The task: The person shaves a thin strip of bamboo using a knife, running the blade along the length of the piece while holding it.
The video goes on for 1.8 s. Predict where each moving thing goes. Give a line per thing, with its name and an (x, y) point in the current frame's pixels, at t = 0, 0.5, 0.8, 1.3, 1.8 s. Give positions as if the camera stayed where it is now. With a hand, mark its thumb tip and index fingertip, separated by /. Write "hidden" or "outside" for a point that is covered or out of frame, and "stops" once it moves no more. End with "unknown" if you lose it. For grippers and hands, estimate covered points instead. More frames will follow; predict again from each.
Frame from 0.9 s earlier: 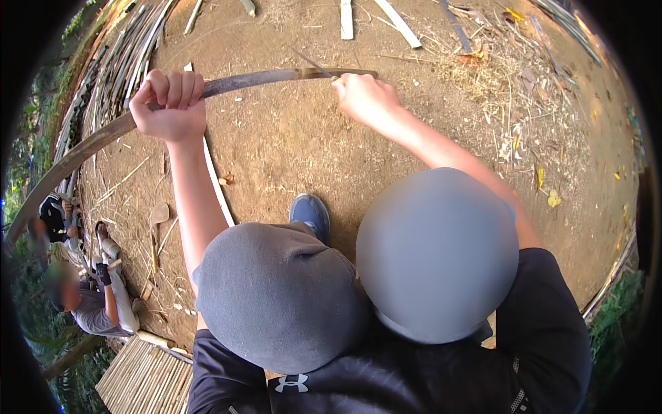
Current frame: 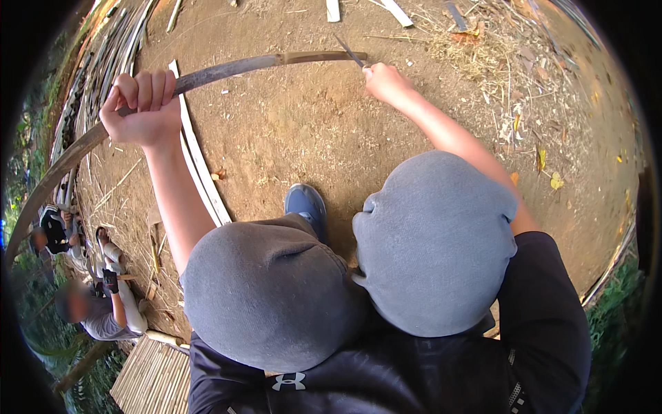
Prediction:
right hand: (360, 72)/(367, 83) (360, 63)/(364, 70) (368, 63)/(373, 71) (358, 59)/(364, 64) (369, 61)/(374, 67)

